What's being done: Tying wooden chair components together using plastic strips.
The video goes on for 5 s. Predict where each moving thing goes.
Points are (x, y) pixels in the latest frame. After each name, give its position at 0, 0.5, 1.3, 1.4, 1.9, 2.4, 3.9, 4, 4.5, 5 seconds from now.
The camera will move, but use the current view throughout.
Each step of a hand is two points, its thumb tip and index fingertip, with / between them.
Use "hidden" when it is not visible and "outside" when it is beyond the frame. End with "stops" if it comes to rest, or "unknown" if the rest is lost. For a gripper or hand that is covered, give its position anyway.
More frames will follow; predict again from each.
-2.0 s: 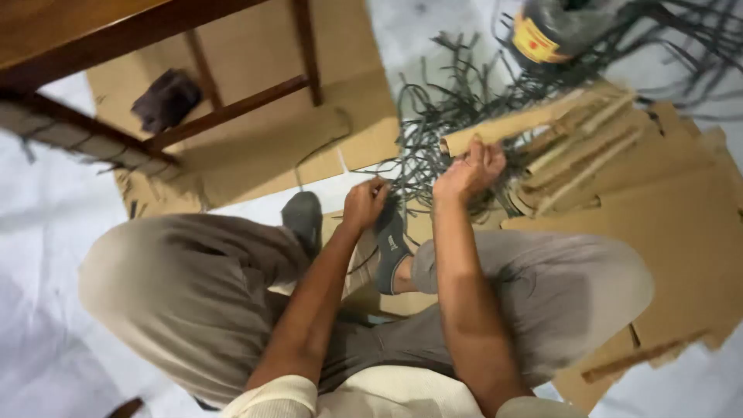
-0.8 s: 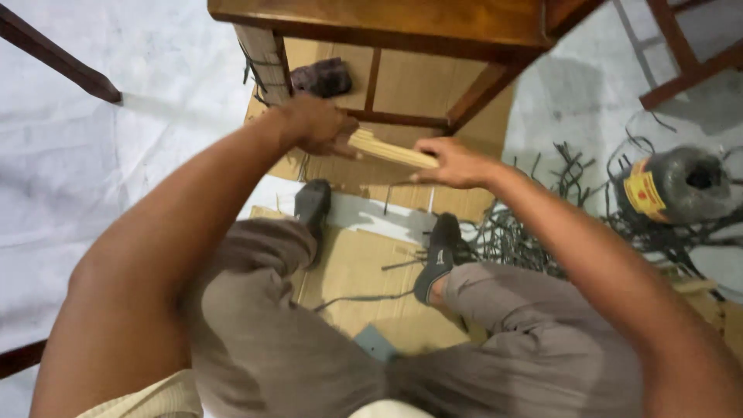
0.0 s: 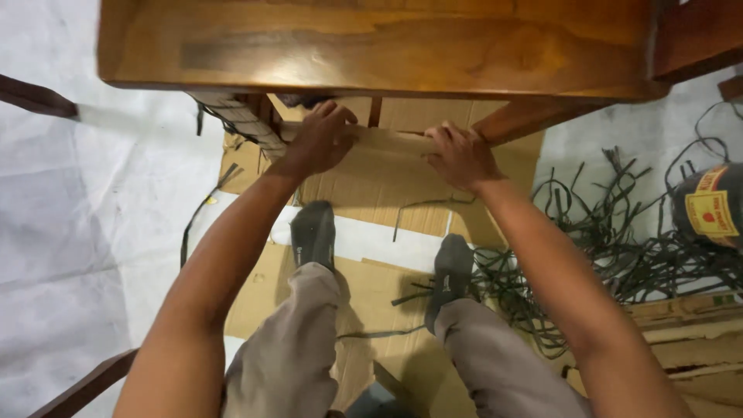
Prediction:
folded cardboard strip: (381, 142) (380, 133) (373, 140) (373, 140) (363, 149) (368, 149) (367, 152) (366, 151) (366, 154) (372, 151)
short black plastic strip: (420, 203) (420, 203) (428, 193) (432, 195) (434, 187) (440, 173) (444, 166) (444, 165) (451, 162) (453, 154)
left hand: (350, 141)/(350, 126) (353, 144)/(349, 126) (402, 194)/(422, 174) (406, 197)/(427, 179) (431, 160)/(431, 145) (429, 160)/(433, 143) (448, 159)/(451, 152) stops
right hand: (427, 159)/(429, 135) (430, 145)/(429, 111) (427, 195)/(428, 193) (427, 199)/(429, 182) (443, 203)/(439, 212) (451, 165)/(448, 160) (444, 178)/(442, 173) (446, 181)/(442, 172) (449, 178)/(451, 171) (454, 162)/(457, 157)

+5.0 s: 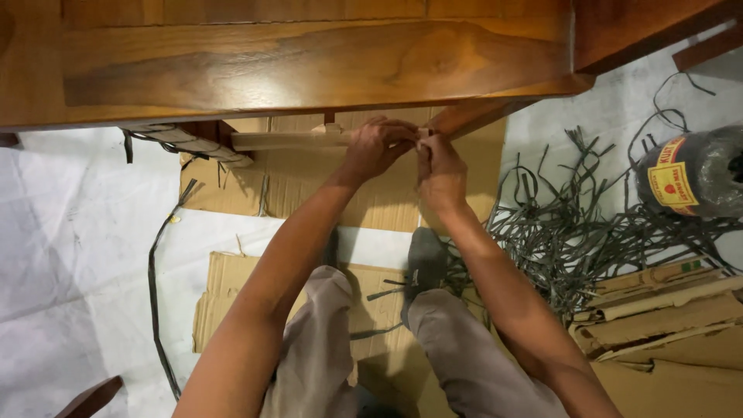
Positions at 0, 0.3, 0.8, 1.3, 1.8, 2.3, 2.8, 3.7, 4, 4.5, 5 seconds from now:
left hand: (413, 146)/(414, 139) (412, 140)/(415, 132) (412, 142)/(414, 136) (409, 141)/(414, 130) (411, 151)/(407, 144) (407, 130)/(399, 129) (400, 116)/(390, 109) (415, 134)/(406, 135) (414, 135)/(408, 137) stops
right hand: (419, 147)/(421, 140) (419, 144)/(423, 143) (421, 146)/(425, 150) (418, 148)/(416, 148) (423, 146)/(418, 152) (424, 152)/(423, 152) (426, 160)/(427, 155) (426, 152)/(420, 141) (413, 147)/(409, 140) (416, 143)/(417, 140) (416, 142)/(418, 140)

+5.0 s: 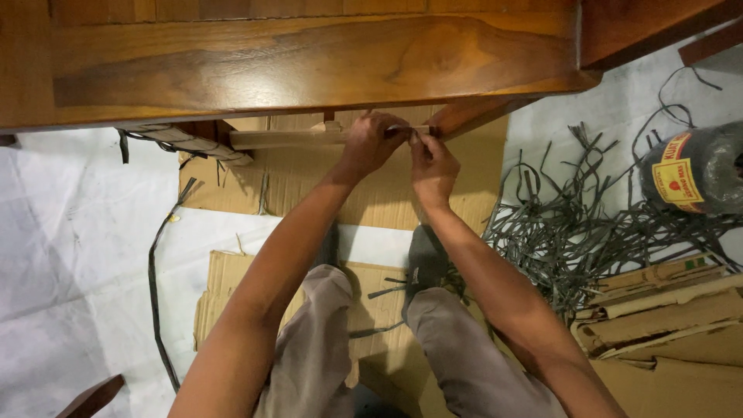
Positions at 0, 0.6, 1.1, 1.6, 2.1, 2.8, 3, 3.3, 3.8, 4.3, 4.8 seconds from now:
short black plastic strip: (411, 130) (411, 129) (408, 132) (408, 132) (407, 133) (410, 132) (407, 132) (406, 135) (408, 136) (421, 142) (434, 142)
left hand: (408, 134)/(407, 130) (405, 137)/(405, 125) (404, 137)/(404, 129) (402, 135)/(403, 130) (402, 133)/(404, 128) (401, 137)/(402, 129) (400, 137)/(400, 128) (401, 130)/(394, 120) (395, 123)/(391, 109) (395, 122)/(393, 105) (445, 213)/(449, 199)
right hand: (414, 138)/(416, 136) (415, 133)/(422, 135) (412, 139)/(414, 134) (412, 141)/(414, 136) (409, 143)/(406, 140) (414, 140)/(411, 139) (411, 144)/(408, 141) (416, 153)/(415, 156) (418, 162)/(416, 158) (429, 175)/(427, 170) (461, 202)/(460, 201)

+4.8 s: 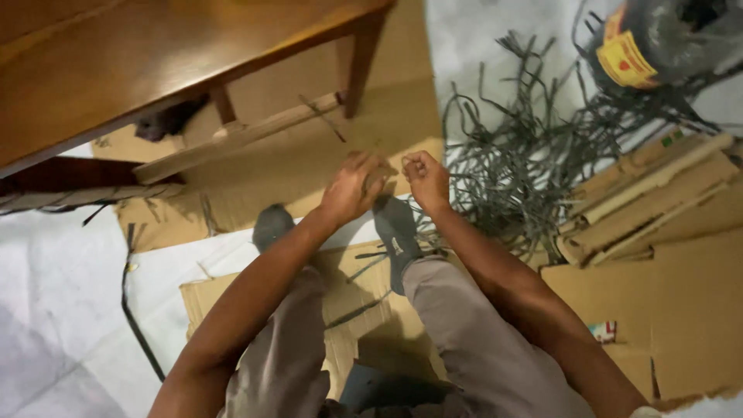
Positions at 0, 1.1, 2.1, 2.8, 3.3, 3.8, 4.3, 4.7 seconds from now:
short black plastic strip: (402, 171) (391, 162) (321, 162) (312, 168) (296, 135) (289, 115) (292, 119) (293, 122)
left hand: (381, 178)/(381, 163) (384, 166)/(383, 154) (241, 101)/(237, 101) (283, 114)/(274, 105) (278, 109)/(267, 102) (280, 117)/(275, 109) stops
right hand: (406, 162)/(405, 163) (405, 160)/(408, 152) (339, 168)/(340, 174) (303, 137)/(296, 127) (309, 149)/(298, 149) (294, 95)/(299, 93) (319, 75)/(308, 90) (311, 139)/(310, 130)

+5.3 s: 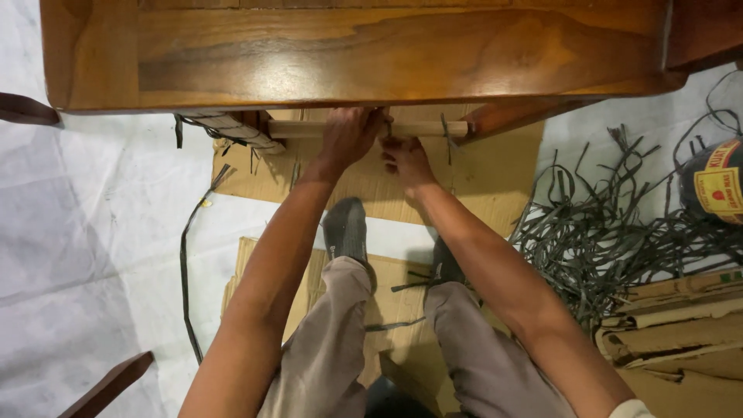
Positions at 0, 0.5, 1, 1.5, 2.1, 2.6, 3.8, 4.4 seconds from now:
left hand: (383, 115)/(382, 111) (382, 118)/(381, 106) (393, 120)/(393, 112) (396, 121)/(394, 113) (395, 130)/(397, 124) (399, 131)/(395, 126) (396, 128)/(386, 120) (385, 114)/(378, 102)
right hand: (383, 145)/(384, 139) (387, 146)/(382, 146) (397, 160)/(396, 154) (393, 164)/(390, 159) (396, 151)/(398, 146) (402, 128)/(407, 123) (402, 131)/(395, 134) (398, 147)/(398, 148)

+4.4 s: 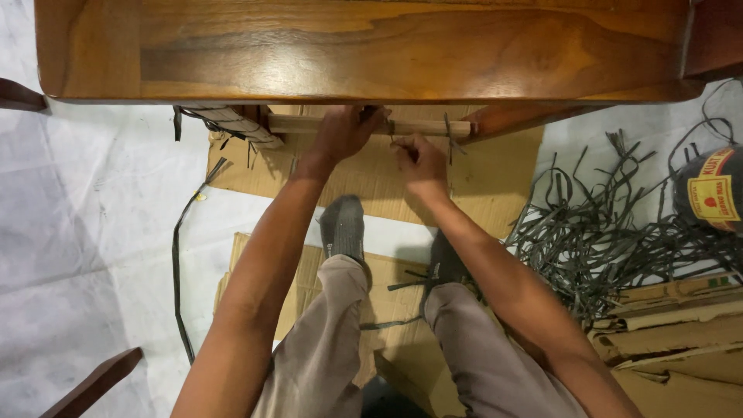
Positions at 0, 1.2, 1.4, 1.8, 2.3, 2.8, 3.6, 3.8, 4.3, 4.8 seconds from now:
left hand: (384, 113)/(377, 101) (390, 125)/(384, 113) (388, 120)/(384, 113) (382, 129)/(387, 113) (380, 129)/(381, 122) stops
right hand: (396, 147)/(395, 148) (393, 131)/(390, 129) (388, 132)/(393, 127) (391, 130)/(391, 127) (393, 126)/(398, 127) (392, 127)/(392, 122) (391, 132)/(393, 128) stops

